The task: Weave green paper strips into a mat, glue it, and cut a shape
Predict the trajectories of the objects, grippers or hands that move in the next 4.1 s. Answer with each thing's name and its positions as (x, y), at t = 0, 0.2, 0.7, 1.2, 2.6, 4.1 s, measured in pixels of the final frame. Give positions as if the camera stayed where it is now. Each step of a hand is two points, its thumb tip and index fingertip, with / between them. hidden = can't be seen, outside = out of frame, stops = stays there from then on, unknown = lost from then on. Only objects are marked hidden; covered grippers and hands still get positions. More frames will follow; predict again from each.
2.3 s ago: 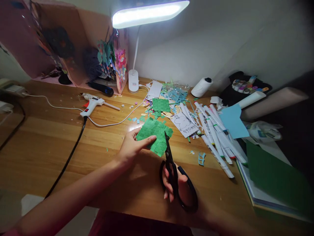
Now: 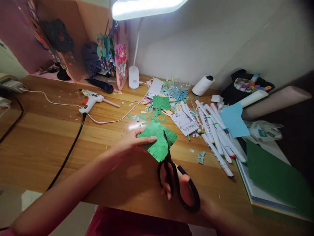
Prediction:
green woven paper mat: (158, 140) (159, 141) (156, 141) (157, 146) (150, 145) (150, 152)
black scissors: (170, 165) (171, 165) (170, 167) (169, 167) (192, 140) (191, 137)
left hand: (158, 139)/(158, 136) (160, 142)/(161, 138) (158, 136)/(158, 136) (160, 139)/(159, 142) (157, 137)/(154, 139) (152, 145)/(154, 137)
right hand: (188, 178)/(165, 183) (189, 178)/(165, 183) (183, 176)/(163, 177) (178, 173)/(162, 180) (196, 136)/(181, 147) (190, 141)/(197, 144)

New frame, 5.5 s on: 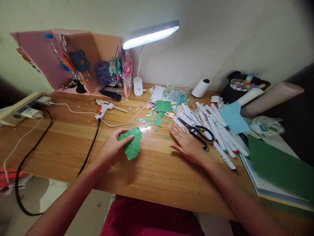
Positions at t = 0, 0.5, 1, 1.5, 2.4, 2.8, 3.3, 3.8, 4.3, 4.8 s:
green woven paper mat: (132, 142) (143, 143) (132, 139) (148, 142) (144, 140) (144, 140) (145, 139) (146, 137) stops
white hot glue gun: (104, 107) (104, 107) (104, 107) (104, 107) (105, 107) (167, 143) (181, 144) (184, 147) (184, 149) (182, 151)
left hand: (136, 136)/(134, 131) (142, 142)/(139, 134) (132, 135)/(128, 128) (146, 140)/(143, 132) (106, 114)/(100, 116) (165, 166)/(160, 165) (154, 151)/(151, 149) (153, 150)/(151, 150) (153, 146)/(149, 146) (151, 145)/(150, 147)
right hand: (167, 149)/(164, 131) (162, 152)/(156, 137) (160, 155)/(153, 138) (168, 154)/(163, 134) (172, 149)/(164, 144) (167, 162)/(156, 150) (172, 151)/(168, 154) (176, 155)/(176, 169) (175, 156)/(176, 169) (175, 158)/(171, 163)

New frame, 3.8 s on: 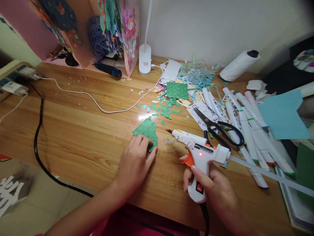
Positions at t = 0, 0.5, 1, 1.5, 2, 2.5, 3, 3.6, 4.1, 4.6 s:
green woven paper mat: (147, 132) (147, 129) (147, 129) (146, 129) (148, 129) (151, 130) (151, 127) (152, 134) (150, 135) (147, 134)
white hot glue gun: (201, 153) (199, 155) (197, 158) (195, 159) (193, 154) (194, 154) (194, 153) (193, 151) (194, 148) (197, 148)
left hand: (155, 148)/(153, 148) (156, 143)/(150, 143) (154, 142)/(152, 144) (153, 141)/(153, 144) (151, 139)/(152, 137) (152, 135)/(151, 135) (152, 133)/(150, 135) (154, 131)/(152, 132) (152, 128)/(149, 129) (149, 135)/(143, 128)
right hand: (188, 164)/(185, 181) (187, 166)/(184, 180) (186, 169)/(178, 169) (185, 171)/(183, 185) (183, 165)/(175, 166) (183, 165)/(178, 175) (183, 163)/(181, 182) (183, 161)/(181, 179) (185, 158)/(181, 179) (188, 157)/(178, 157)

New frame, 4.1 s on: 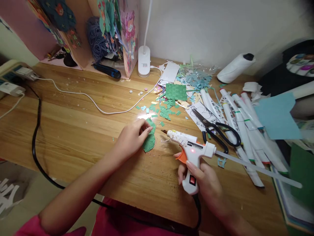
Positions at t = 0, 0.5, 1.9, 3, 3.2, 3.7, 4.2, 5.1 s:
white hot glue gun: (193, 149) (196, 149) (190, 159) (190, 157) (190, 157) (191, 156) (188, 153) (185, 150)
left hand: (151, 129)/(149, 131) (149, 136)/(142, 130) (147, 149)/(148, 146) (151, 139)/(144, 127) (148, 135)/(144, 128) (155, 137)/(152, 136) (154, 134)/(153, 135) (154, 134)/(153, 136)
right hand: (184, 159)/(181, 180) (187, 157)/(177, 158) (179, 169)/(173, 176) (179, 169)/(178, 187) (180, 169)/(178, 187) (181, 166)/(179, 184) (179, 164)/(173, 172) (178, 160)/(172, 166)

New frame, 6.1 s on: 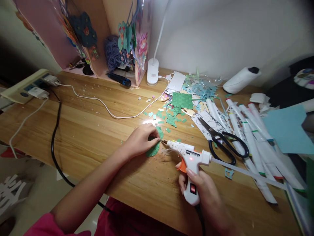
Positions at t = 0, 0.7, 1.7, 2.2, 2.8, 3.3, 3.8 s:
white hot glue gun: (192, 157) (195, 158) (202, 163) (195, 159) (200, 156) (214, 157) (212, 156)
right hand: (185, 166)/(176, 172) (187, 166)/(179, 178) (195, 168)/(188, 184) (193, 164)/(186, 180) (195, 164)/(184, 165) (200, 168)/(192, 183) (199, 166)/(184, 161)

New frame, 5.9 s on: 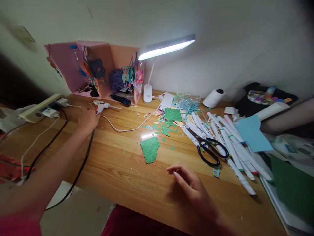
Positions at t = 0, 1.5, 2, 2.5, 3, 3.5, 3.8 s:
green woven paper mat: (150, 149) (171, 161) (171, 161) (170, 161) (167, 156) (170, 163) (167, 158)
white hot glue gun: (101, 107) (112, 108) stops
left hand: (105, 109)/(96, 109) (178, 160)/(169, 162) (179, 157)/(170, 161) (178, 157)/(172, 160) (174, 151)/(168, 154) (178, 160)/(170, 164) (174, 153)/(169, 157)
right hand: (175, 173)/(169, 174) (176, 165)/(179, 170) (177, 163)/(180, 169) (178, 162)/(177, 165) (184, 159)/(182, 166) (178, 162)/(179, 172) (181, 160)/(180, 168)

